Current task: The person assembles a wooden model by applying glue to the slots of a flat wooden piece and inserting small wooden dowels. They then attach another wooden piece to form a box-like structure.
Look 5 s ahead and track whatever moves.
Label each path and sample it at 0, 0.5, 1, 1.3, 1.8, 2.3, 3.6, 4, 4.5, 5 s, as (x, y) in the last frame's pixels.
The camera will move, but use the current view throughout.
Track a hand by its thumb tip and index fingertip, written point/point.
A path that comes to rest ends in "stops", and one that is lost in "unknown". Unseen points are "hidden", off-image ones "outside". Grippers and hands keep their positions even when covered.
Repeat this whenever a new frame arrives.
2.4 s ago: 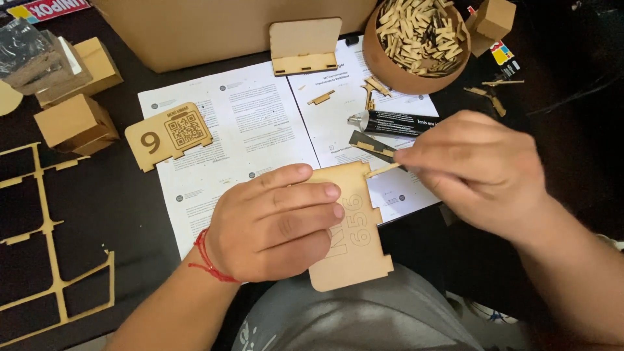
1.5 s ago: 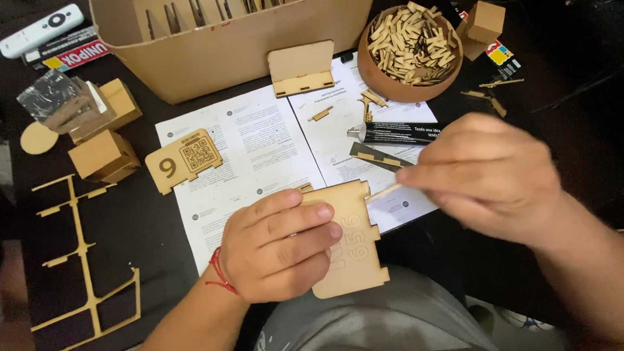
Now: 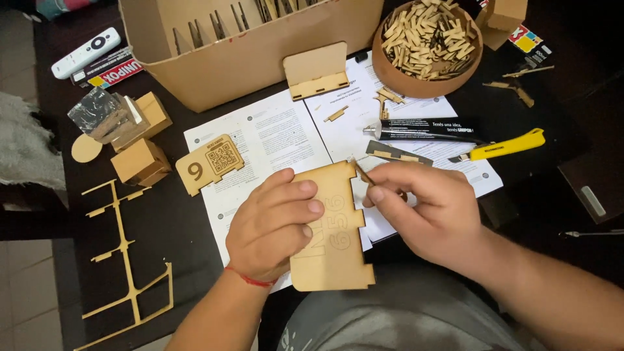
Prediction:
engraved wooden panel with tabs: (327, 227) (340, 222) (332, 204) (291, 140) (283, 137) (289, 139) (291, 141) stops
thin wooden applicator stick: (364, 175) (381, 191) (434, 141) (400, 105) (418, 135) (444, 136) (434, 160) (398, 167) (391, 167) (387, 159)
black glue tube: (427, 130) (427, 130) (427, 130) (427, 130) (401, 131) (412, 137) stops
left hand: (304, 227)/(306, 236) (320, 222)/(322, 233) (309, 211)/(309, 212) (283, 157)/(276, 152) (290, 155)/(271, 149) (293, 158)/(275, 153) stops
right hand: (374, 193)/(370, 180) (410, 181)/(397, 178) (458, 138)/(444, 141) (416, 108)/(411, 109) (406, 147)/(425, 135) (423, 147)/(445, 140) (431, 176)/(426, 171) (405, 183)/(425, 201) (400, 175)/(425, 199) (396, 168)/(430, 185)

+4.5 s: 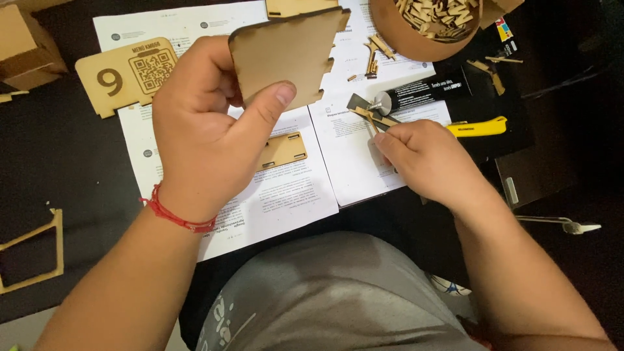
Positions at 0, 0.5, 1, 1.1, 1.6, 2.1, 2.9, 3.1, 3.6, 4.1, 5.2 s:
engraved wooden panel with tabs: (286, 61) (284, 60) (285, 61) (286, 60) (287, 77) (288, 77) (291, 79) (291, 80) (296, 82) (293, 81) (302, 92)
thin wooden applicator stick: (372, 125) (370, 115) (383, 105) (394, 95) (363, 123) (345, 125) (343, 132) (345, 131) (348, 134) (348, 132) (353, 111)
left hand: (281, 87)/(255, 73) (280, 87)/(253, 74) (282, 89)/(256, 76) (285, 89)/(260, 71) (284, 84)/(276, 65) (285, 84)/(278, 63) (285, 86)/(279, 64) (287, 88)/(279, 64) (290, 90)/(283, 70) (289, 89)/(282, 72) (295, 98)/(289, 79)
right hand: (380, 136)/(403, 166) (377, 128)/(411, 151) (391, 122)/(413, 147) (403, 114)/(406, 127) (380, 127)/(375, 113) (360, 128)/(360, 118) (358, 135)/(358, 124) (360, 134)/(359, 125) (367, 133)/(361, 130) (368, 134)/(358, 129) (375, 112)/(369, 107)

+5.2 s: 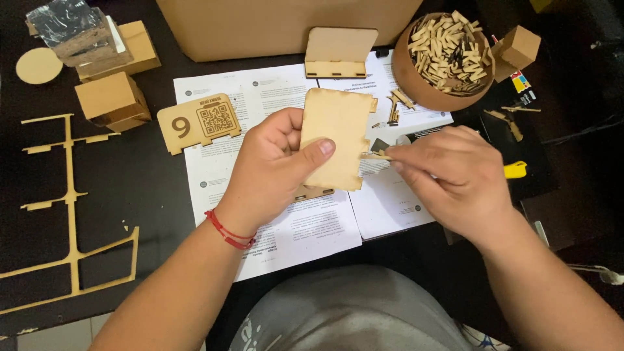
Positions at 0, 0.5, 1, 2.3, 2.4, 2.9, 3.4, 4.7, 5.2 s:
engraved wooden panel with tabs: (335, 139) (340, 142) (340, 148) (344, 151) (344, 151) (346, 167) (335, 172) (348, 171) (344, 173)
thin wooden applicator stick: (378, 156) (386, 153) (394, 129) (402, 142) (410, 141) (381, 158) (383, 163) (403, 165) (388, 178)
left hand: (330, 145)/(325, 129) (333, 147)/(327, 137) (335, 154)/(330, 139) (338, 159)/(335, 141) (336, 158)/(336, 140) (336, 166)/(349, 149) (331, 161)/(348, 160) (338, 162)/(349, 146) (337, 163)/(348, 154)
right hand: (397, 157)/(392, 153) (403, 155)/(399, 151) (418, 129)/(412, 127) (425, 143)/(416, 138) (427, 145)/(423, 139) (386, 162)/(388, 152) (401, 165)/(400, 159) (428, 176)/(420, 161) (397, 186)/(395, 180)

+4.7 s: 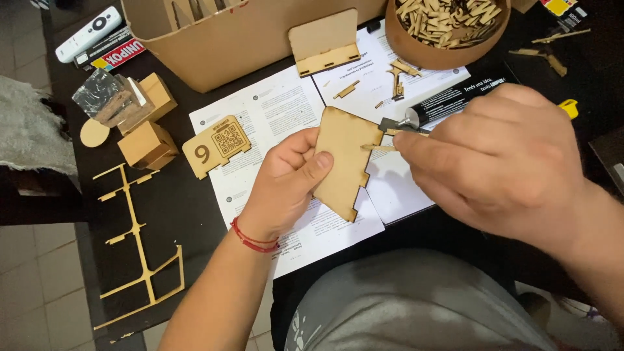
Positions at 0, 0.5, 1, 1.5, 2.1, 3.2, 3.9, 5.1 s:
engraved wooden panel with tabs: (344, 162) (341, 165) (328, 164) (328, 157) (332, 167) (334, 152) (337, 163) (308, 131)
thin wooden applicator stick: (381, 147) (377, 162) (353, 158) (356, 154) (372, 148) (376, 146) (370, 159) (434, 93)
left hand: (328, 156)/(343, 136) (328, 157)/(345, 144) (320, 152)/(335, 143) (320, 145)/(337, 133) (323, 158)/(341, 142) (323, 150)/(323, 132) (328, 154)/(342, 143) (296, 131)/(302, 126)
right hand: (411, 152)/(397, 140) (389, 167)/(383, 162) (377, 166)/(366, 149) (384, 165)/(366, 153) (394, 155)/(388, 153) (403, 152)/(394, 137) (385, 161)/(375, 147) (449, 99)/(446, 96)

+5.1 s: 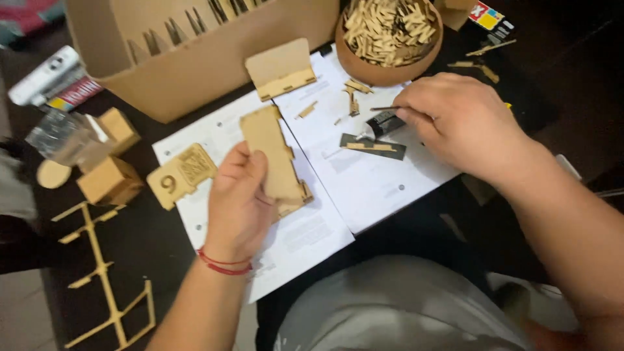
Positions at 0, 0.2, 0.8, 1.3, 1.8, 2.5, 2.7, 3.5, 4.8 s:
engraved wooden panel with tabs: (271, 154) (265, 150) (262, 148) (261, 148) (263, 149) (278, 161) (279, 161) (277, 161) (277, 166)
thin wooden applicator stick: (386, 108) (388, 118) (368, 155) (364, 147) (359, 145) (324, 175) (308, 182) stops
left hand: (259, 155)/(265, 149) (253, 155)/(261, 144) (248, 154)/(255, 142) (247, 154)/(253, 145) (247, 156)/(254, 145) (264, 158)/(277, 142) (264, 157)/(280, 141) (264, 157)/(279, 144) (265, 163)/(279, 148)
right hand: (399, 113)/(397, 110) (401, 122)/(396, 118) (388, 159)/(389, 157) (380, 155)/(390, 169) (374, 154)/(389, 168) (342, 176)/(338, 170) (326, 183)/(322, 176) (323, 183)/(319, 178) (323, 178)/(318, 173)

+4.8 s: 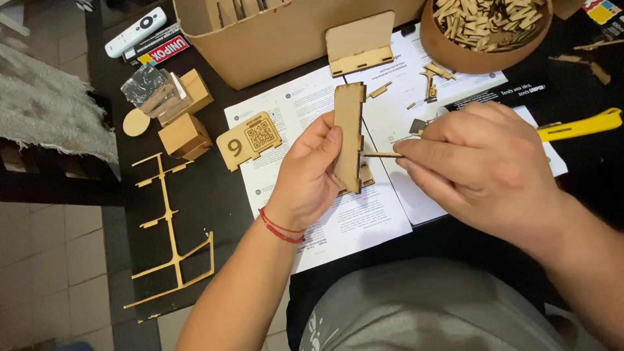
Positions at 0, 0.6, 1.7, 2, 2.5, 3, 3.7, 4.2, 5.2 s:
engraved wooden panel with tabs: (348, 137) (348, 138) (320, 137) (345, 139) (390, 178) (368, 167) (364, 176) (367, 180) (363, 185)
thin wooden applicator stick: (382, 155) (383, 167) (418, 181) (429, 186) (568, 186) (465, 162) (419, 163) (422, 160) (418, 182)
left hand: (338, 132)/(352, 120) (337, 129)/(353, 121) (323, 124)/(338, 127) (333, 139)/(337, 119) (362, 194)/(371, 211) (354, 194)/(357, 210) (347, 200)/(346, 215) (350, 205)/(346, 221) (340, 206)/(340, 220)
right hand: (402, 154)/(398, 147) (400, 169)/(392, 161) (430, 186)/(418, 190) (438, 201)/(424, 210) (564, 202)/(548, 198) (490, 154)/(483, 140) (440, 152)/(436, 151) (452, 150)/(439, 147) (449, 175)/(436, 167)

